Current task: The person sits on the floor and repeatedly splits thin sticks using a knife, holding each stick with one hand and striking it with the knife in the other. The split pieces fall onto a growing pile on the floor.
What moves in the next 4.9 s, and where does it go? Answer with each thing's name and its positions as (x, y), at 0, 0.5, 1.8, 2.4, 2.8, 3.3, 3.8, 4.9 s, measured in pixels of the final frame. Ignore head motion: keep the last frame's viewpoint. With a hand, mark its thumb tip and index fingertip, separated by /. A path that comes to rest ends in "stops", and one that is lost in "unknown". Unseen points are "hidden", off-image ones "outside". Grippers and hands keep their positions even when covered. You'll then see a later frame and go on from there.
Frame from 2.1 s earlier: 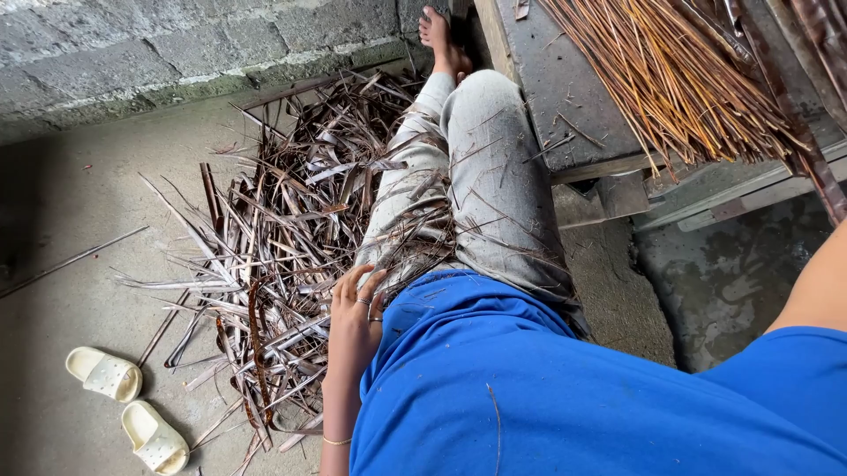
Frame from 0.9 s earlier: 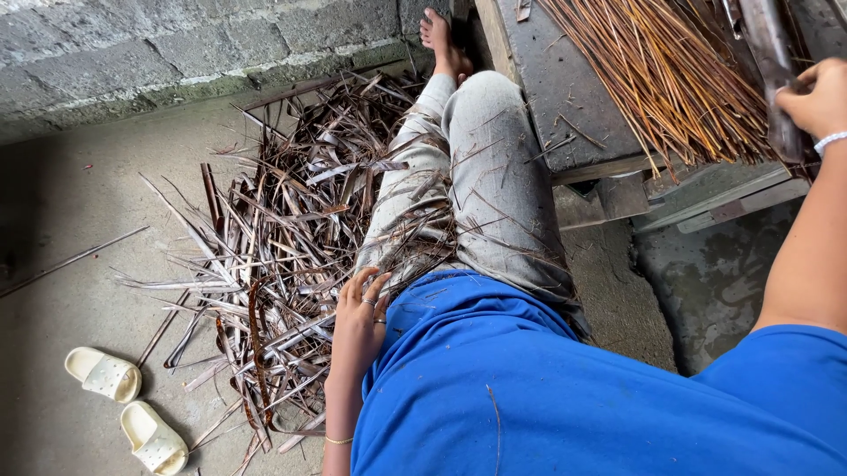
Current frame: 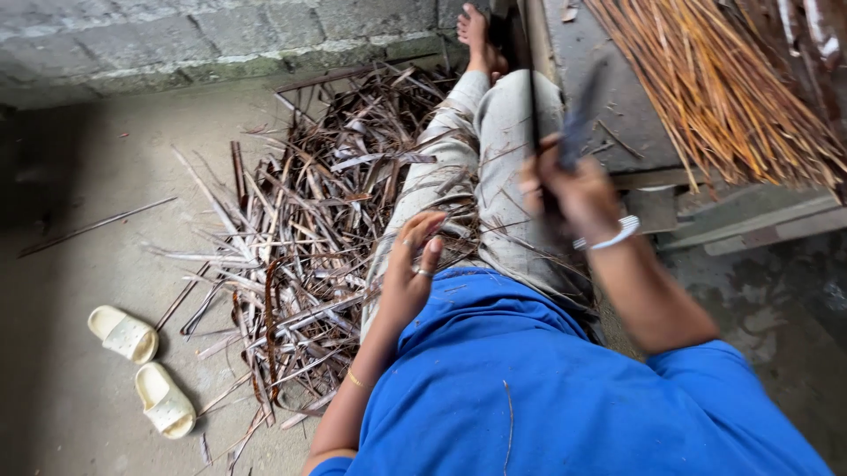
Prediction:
dark-bladed knife: (574, 135) (440, 229) (404, 282) (412, 296) (402, 285) (407, 258) (416, 243) (411, 262)
long dried palm leaf rib: (532, 86) (269, 145) (414, 143) (395, 149) (430, 151) (419, 155) (415, 180) (419, 141)
left hand: (442, 240)/(445, 214) (375, 234)/(370, 214) (387, 280)/(390, 282) (384, 308)/(375, 312) (377, 283)/(387, 288) (363, 281)/(378, 298) (327, 323)/(346, 344) (383, 274)/(376, 276)
right hand: (554, 140)/(540, 153) (424, 221)/(410, 220) (410, 285)/(378, 267) (426, 294)/(392, 279) (409, 288)/(379, 269) (409, 263)/(385, 238) (412, 244)/(391, 216) (403, 259)/(385, 240)

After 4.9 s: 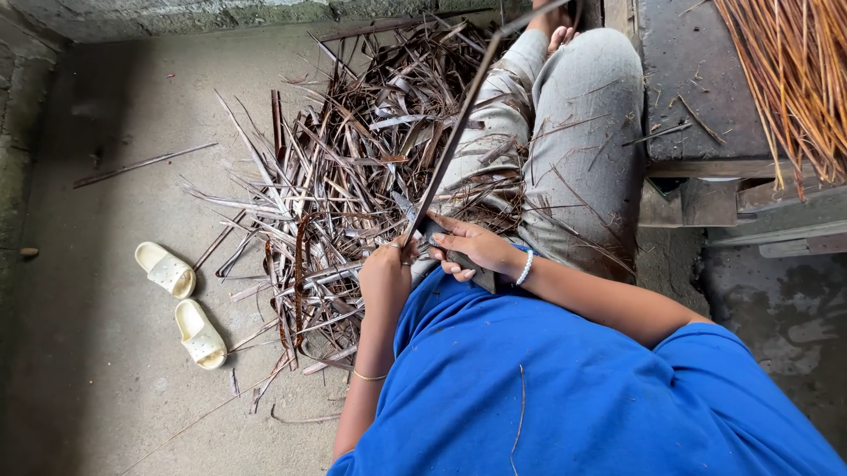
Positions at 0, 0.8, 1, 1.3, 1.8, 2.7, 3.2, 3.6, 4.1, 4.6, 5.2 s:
dark-bladed knife: (443, 242) (473, 198) (478, 196) (491, 184) (481, 192) (575, 140) (503, 210) (443, 254) (445, 269) (447, 262) (463, 242)
long dried palm leaf rib: (466, 112) (426, 201) (377, 234) (300, 196) (321, 134) (592, 119) (518, 127) (489, 130) (469, 125) (479, 123) (501, 129)
left hand: (413, 249)/(405, 251) (297, 316)/(302, 307) (259, 357)/(266, 341) (237, 369)/(229, 361) (296, 269)/(294, 265) (405, 261)/(369, 220) (409, 247)/(404, 240) (424, 248)/(419, 234) (418, 257)/(418, 262) (412, 257)/(414, 262) (394, 273)/(397, 278)
right hand: (436, 238)/(419, 216) (472, 193)/(459, 183) (472, 195)/(472, 193) (485, 180)/(486, 179) (480, 188)/(470, 182) (574, 158)/(577, 113) (504, 211)/(492, 159) (443, 258)/(418, 219) (447, 272)/(416, 235) (447, 267)/(426, 227) (465, 244)/(441, 201)

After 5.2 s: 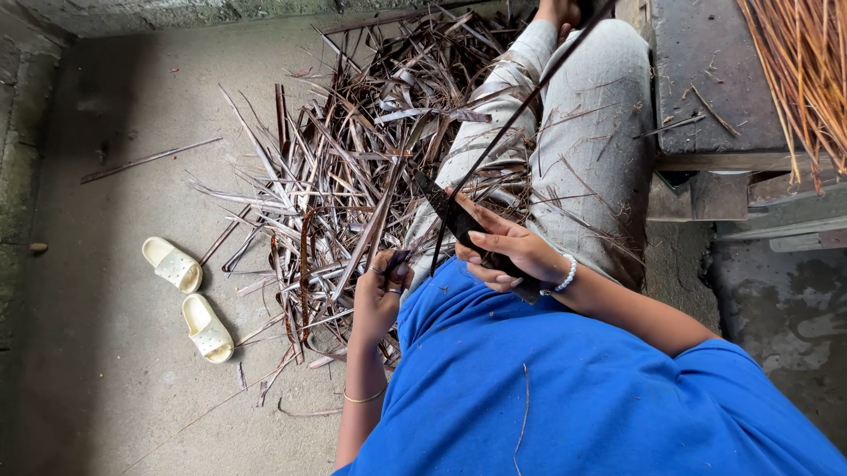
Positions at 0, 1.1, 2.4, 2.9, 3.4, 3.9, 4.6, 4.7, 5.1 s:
dark-bladed knife: (474, 235) (495, 205) (487, 209) (500, 200) (510, 190) (512, 173) (470, 248) (468, 251) (602, 157)
long dried palm leaf rib: (513, 119) (499, 148) (505, 130) (525, 132) (431, 207) (389, 237) (484, 180) (493, 182) (527, 189)
left hand: (403, 267)/(407, 272) (366, 285)/(377, 282) (433, 224)/(435, 217) (348, 264)/(354, 259) (266, 330)/(274, 323) (246, 345)/(233, 318) (362, 286)/(388, 257) (408, 282)/(429, 265) (369, 282)/(384, 272)
right hand: (476, 237)/(452, 194) (502, 199)/(483, 157) (495, 203)/(476, 171) (509, 191)/(491, 155) (522, 181)/(505, 144) (525, 172)/(520, 127) (477, 266)/(462, 198) (474, 266)/(448, 225) (595, 185)/(574, 160)

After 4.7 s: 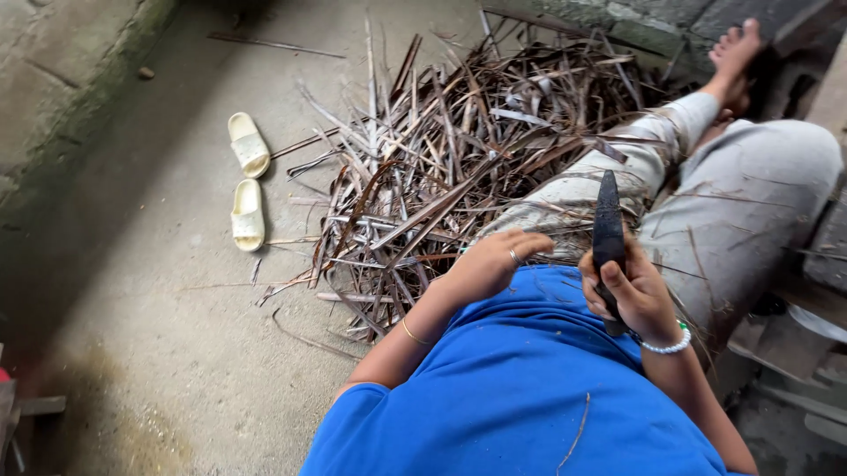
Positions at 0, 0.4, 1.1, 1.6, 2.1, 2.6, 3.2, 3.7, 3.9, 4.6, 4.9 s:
dark-bladed knife: (609, 249) (823, 222) (611, 255) (576, 273) (585, 266) (590, 264) (617, 261) (614, 263) (676, 243) (774, 236) (791, 242)
long dried palm leaf rib: (658, 200) (676, 225) (609, 123) (623, 165) (657, 171) (663, 157) (669, 174) (676, 176) (688, 180) (733, 185) (737, 189)
left hand: (517, 251)/(551, 244) (469, 235)/(489, 233) (530, 247)/(533, 226) (534, 250)/(524, 260) (547, 240)/(551, 255) (542, 245)/(554, 257) (517, 247)/(529, 259) (506, 250)/(515, 262) (484, 254)/(491, 267) (440, 256)/(448, 266) (436, 256)/(443, 266)
right hand: (609, 264)/(600, 216) (805, 244)/(777, 214) (616, 255)/(616, 199) (577, 280)/(562, 231) (582, 271)/(576, 221) (588, 272)/(578, 221) (611, 260)/(611, 204) (612, 265)/(607, 210) (673, 247)/(688, 185) (770, 243)/(807, 177) (786, 248)/(817, 174)

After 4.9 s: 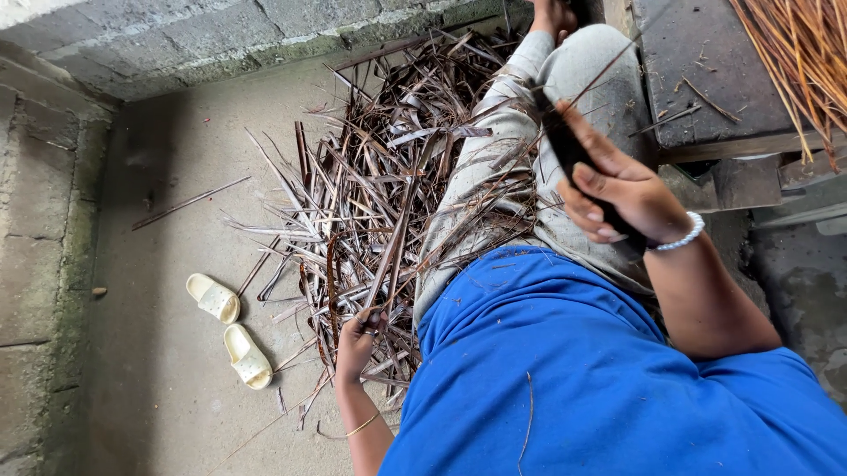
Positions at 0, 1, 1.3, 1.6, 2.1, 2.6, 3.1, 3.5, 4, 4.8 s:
dark-bladed knife: (580, 165) (553, 186) (594, 151) (545, 190) (492, 256) (515, 222) (582, 151) (480, 280) (512, 245) (489, 270)
long dried palm leaf rib: (543, 132) (535, 141) (540, 137) (533, 135) (499, 131) (505, 145) (539, 136) (502, 141) (512, 145) (498, 147)
left hand: (378, 318)/(388, 323) (362, 316)/(372, 318) (349, 340)/(356, 326) (391, 324)/(390, 306) (449, 257)/(460, 261) (437, 269)/(449, 276) (421, 286)/(426, 289) (437, 271)/(447, 288) (433, 282)/(444, 299) (432, 286)/(447, 299)
right hand: (580, 172)/(559, 105) (555, 197)/(531, 135) (597, 166)/(580, 97) (549, 193)/(525, 138) (491, 263)/(457, 224) (514, 222)/(487, 181) (585, 159)/(575, 98) (485, 289)/(448, 257) (510, 249)/(475, 208) (488, 278)/(453, 245)

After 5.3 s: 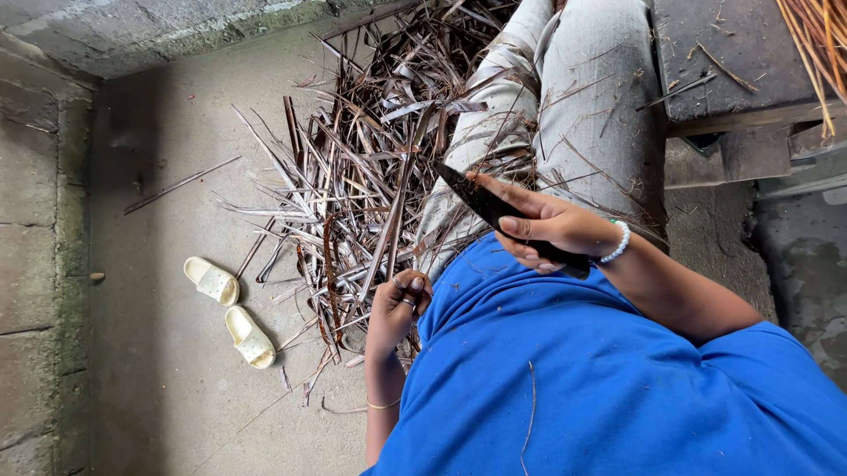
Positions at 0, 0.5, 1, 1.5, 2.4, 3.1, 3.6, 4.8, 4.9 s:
dark-bladed knife: (507, 218) (533, 178) (491, 247) (514, 205) (497, 240) (518, 204) (507, 222) (499, 243) (514, 219)
long dried palm leaf rib: (513, 112) (527, 109) (510, 102) (524, 104) (509, 121) (518, 116) (509, 116) (499, 131) (503, 131)
left hand: (420, 277)/(431, 295) (409, 291)/(420, 303) (444, 243)/(453, 241) (427, 268)/(442, 279) (423, 278)/(435, 294) (426, 289)/(436, 297) (446, 256)/(459, 268) (445, 270)/(443, 292) (442, 275)/(441, 295)
right hand: (506, 223)/(474, 178) (537, 186)/(511, 130) (491, 250)/(453, 212) (517, 211)/(487, 159) (499, 241)/(462, 202) (520, 207)/(489, 160) (506, 224)/(477, 183) (500, 248)/(463, 214) (514, 219)/(480, 176)

